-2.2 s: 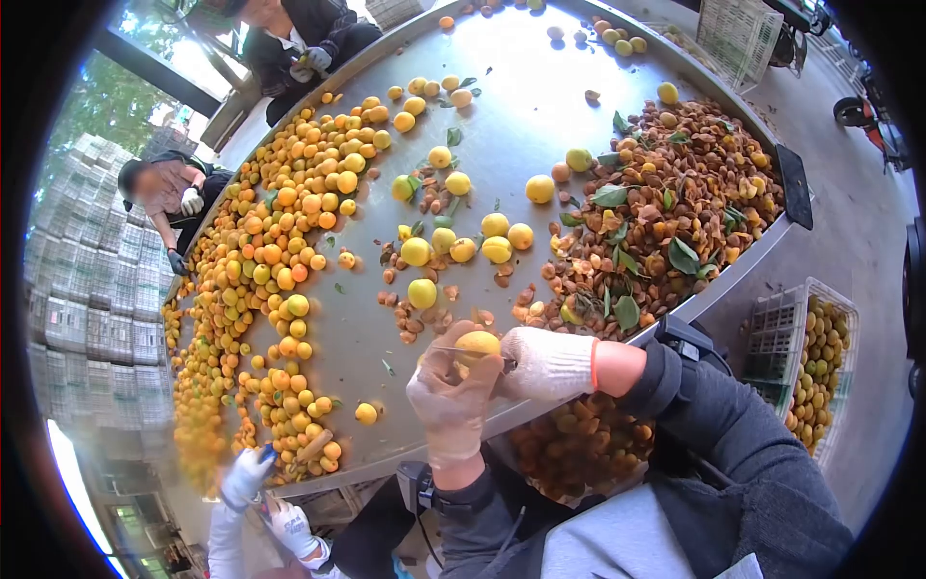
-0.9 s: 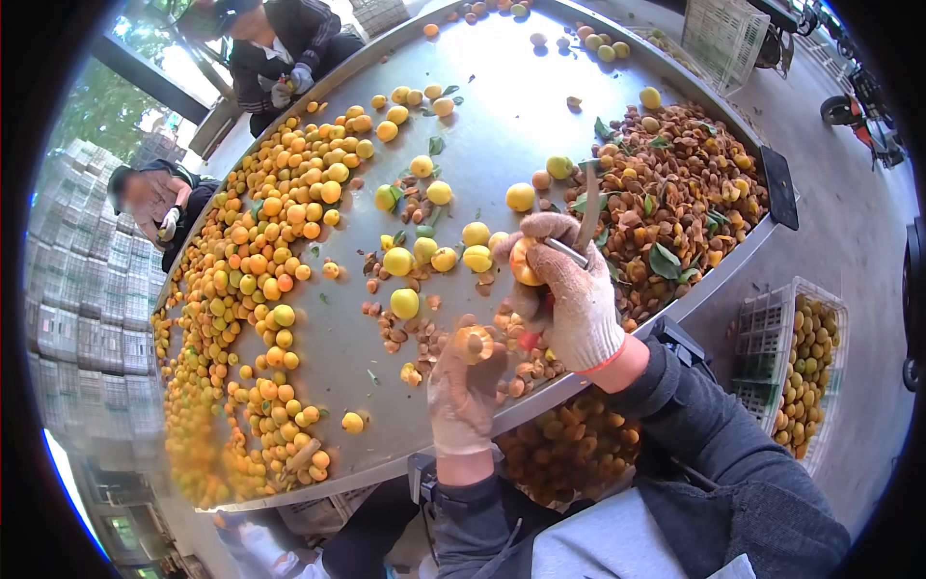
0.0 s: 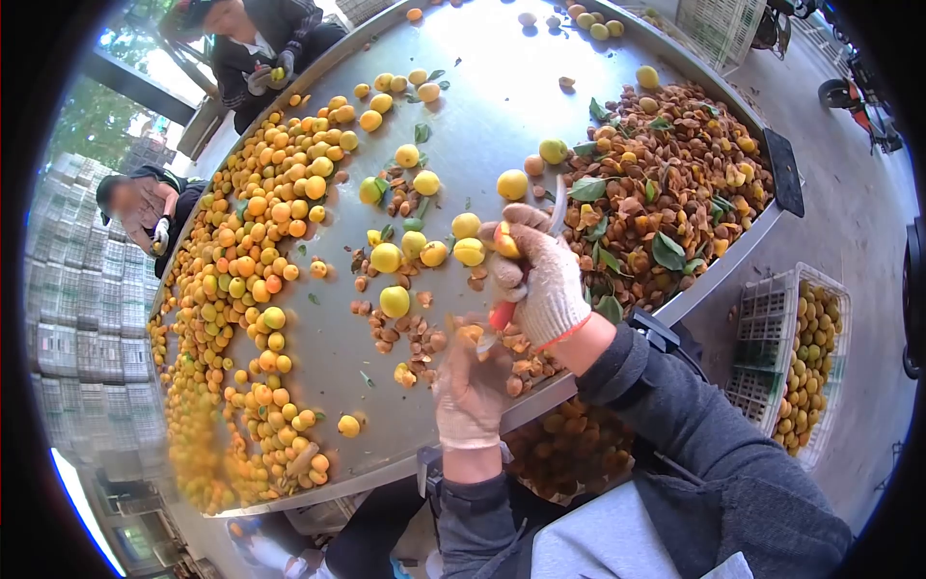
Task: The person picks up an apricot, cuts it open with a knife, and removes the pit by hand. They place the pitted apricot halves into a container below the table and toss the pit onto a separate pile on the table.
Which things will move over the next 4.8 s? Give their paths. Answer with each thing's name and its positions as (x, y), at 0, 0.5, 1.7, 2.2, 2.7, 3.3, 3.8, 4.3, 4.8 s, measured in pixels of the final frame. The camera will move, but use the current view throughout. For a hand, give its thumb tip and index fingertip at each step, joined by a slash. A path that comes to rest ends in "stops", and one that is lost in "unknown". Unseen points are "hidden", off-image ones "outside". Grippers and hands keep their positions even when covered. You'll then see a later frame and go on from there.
curved knife with red handle: (544, 246) (471, 350) (636, 202) (545, 282) (492, 367) (475, 370) (456, 371) (479, 367) (479, 323)
yellow-orange apricot: (472, 336) (449, 333) hidden hidden hidden hidden hidden hidden hidden
yellow apricot: (469, 252) (469, 252) (481, 246) (464, 286) (439, 347) (428, 363) (426, 374) (401, 365) (427, 368)
left hand: (455, 340)/(465, 319) (448, 346)/(439, 322) (484, 263)/(454, 245) (457, 297)/(439, 258) (442, 368)/(429, 323) (466, 367)/(416, 335) (453, 374)/(414, 338) (421, 373)/(384, 335) (476, 364)/(442, 337)
right hand: (515, 226)/(511, 213) (485, 355)/(465, 338) (601, 190)/(580, 185) (529, 304)/(512, 293) (494, 381)/(476, 372) (477, 379)/(472, 372) (454, 406)/(452, 413) (498, 374)/(486, 370) (443, 361)/(445, 336)

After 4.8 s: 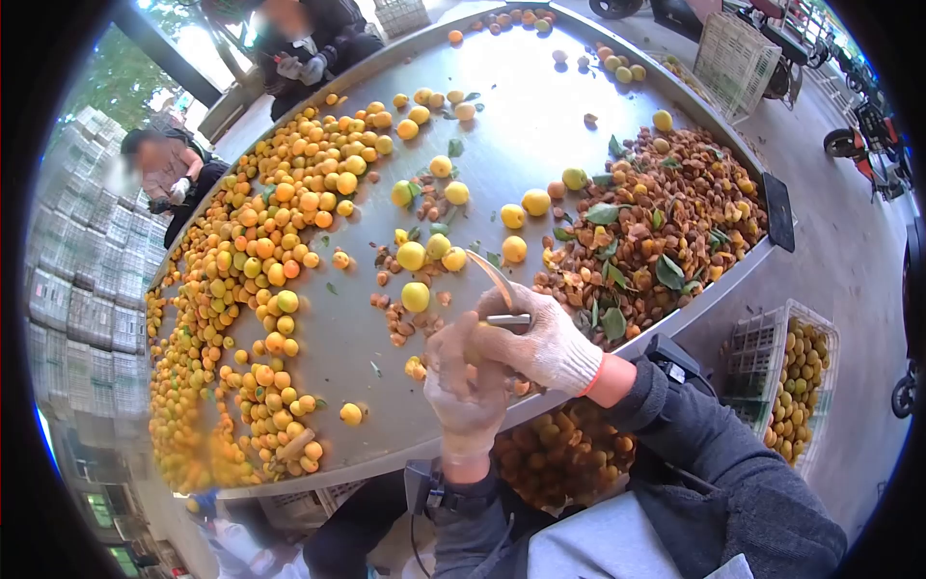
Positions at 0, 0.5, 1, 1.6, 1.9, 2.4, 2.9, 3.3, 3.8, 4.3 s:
curved knife with red handle: (511, 307) (509, 303) (620, 252) (572, 233) (570, 236) (566, 239) (563, 242) (537, 273) (527, 297) (518, 319)
yellow apricot: (460, 343) (478, 348) (497, 347) (497, 344) (495, 340) (492, 332) (489, 325) (471, 323) (476, 317) (466, 326)
left hand: (502, 346)/(478, 315) (460, 339)/(479, 322) (489, 344)/(502, 335) (503, 341)/(496, 333) (508, 333)/(499, 328) (497, 338)/(489, 330) (490, 328)/(502, 315) (446, 328)/(462, 312) (468, 330)/(466, 326) (450, 330)/(456, 320)
right hand: (477, 336)/(477, 318) (484, 330)/(477, 323) (561, 239)/(553, 220) (527, 242)/(518, 227) (545, 260)/(533, 244) (531, 233)/(514, 213) (536, 235)/(536, 221) (506, 283)/(498, 273) (488, 345)/(480, 321) (496, 338)/(487, 310)

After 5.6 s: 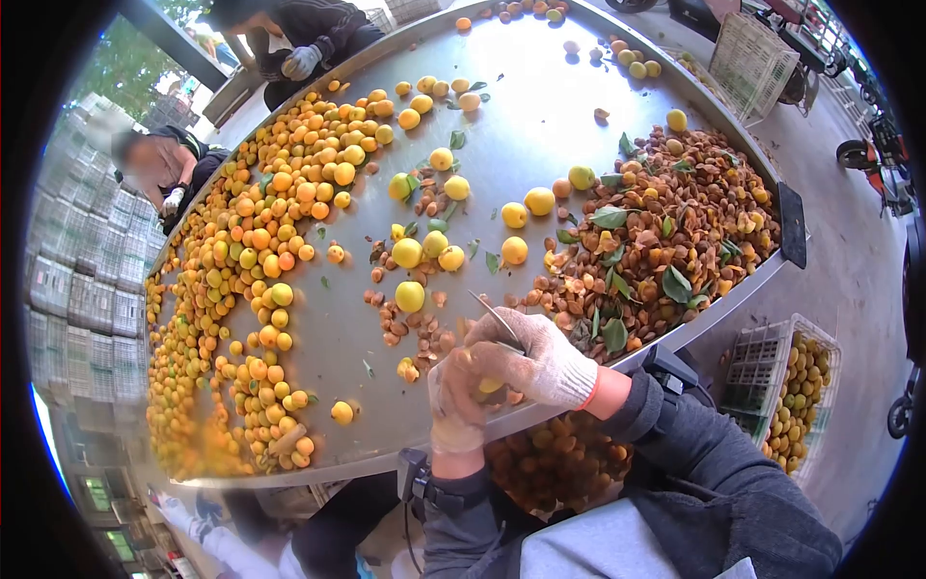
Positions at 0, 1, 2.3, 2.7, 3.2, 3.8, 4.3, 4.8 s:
curved knife with red handle: (512, 337) (535, 309) (570, 312) (496, 360) (490, 357) (497, 365) (494, 344) (490, 324)
yellow apricot: (489, 379) (500, 347) hidden hidden hidden hidden hidden hidden
orange apricot: (514, 250) (514, 250) (490, 316) (449, 333) (459, 343) (467, 351) (473, 341) (461, 360)
left hand: (504, 371)/(471, 342) (519, 362)/(505, 346) (481, 324)/(478, 287) (440, 352)/(437, 308) (471, 360)/(449, 319) (486, 360)/(466, 322) (482, 356)/(474, 325) (488, 364)/(439, 326)
right hand: (478, 356)/(474, 347) (510, 313)/(511, 303) (553, 324)/(543, 319) (492, 373)/(477, 355) (481, 372)/(473, 360) (493, 376)/(476, 358) (485, 363)/(467, 356) (489, 368)/(474, 354)

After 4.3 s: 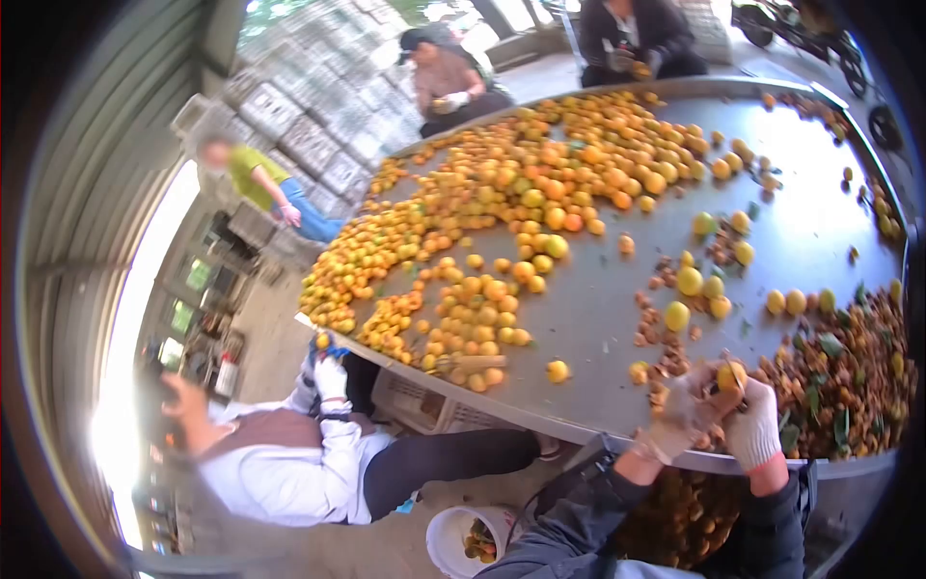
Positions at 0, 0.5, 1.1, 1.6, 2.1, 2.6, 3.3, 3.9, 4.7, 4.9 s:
curved knife with red handle: (729, 389) (734, 373) (765, 387) (773, 369) (733, 405) (832, 372) (821, 361) (744, 400) (884, 378) (853, 375)
orange apricot: (731, 376) (717, 386) (695, 356) (755, 379) (742, 375) (738, 408) (725, 409) (729, 387) hidden hidden
yellow apricot: (776, 303) (776, 303) (776, 303) (776, 303) (776, 303) (776, 303) (776, 303) (776, 303) (774, 309) (781, 337)
left hand: (735, 390)/(734, 366) (736, 398)/(722, 350) (708, 373)/(707, 338) (736, 391)/(736, 359) (711, 380)/(723, 364) (728, 385)/(732, 374) (713, 388)/(723, 375) (711, 375)/(708, 357) (777, 319)/(776, 293) (780, 345)/(780, 312)
right hand: (719, 399)/(714, 386) (711, 406)/(708, 389) (735, 409)/(729, 404) (752, 383)/(752, 362) (725, 417)/(732, 400) (812, 343)/(815, 331) (800, 337)/(804, 323) (744, 399)/(746, 385) (875, 361)/(873, 351) (839, 376)/(837, 366)

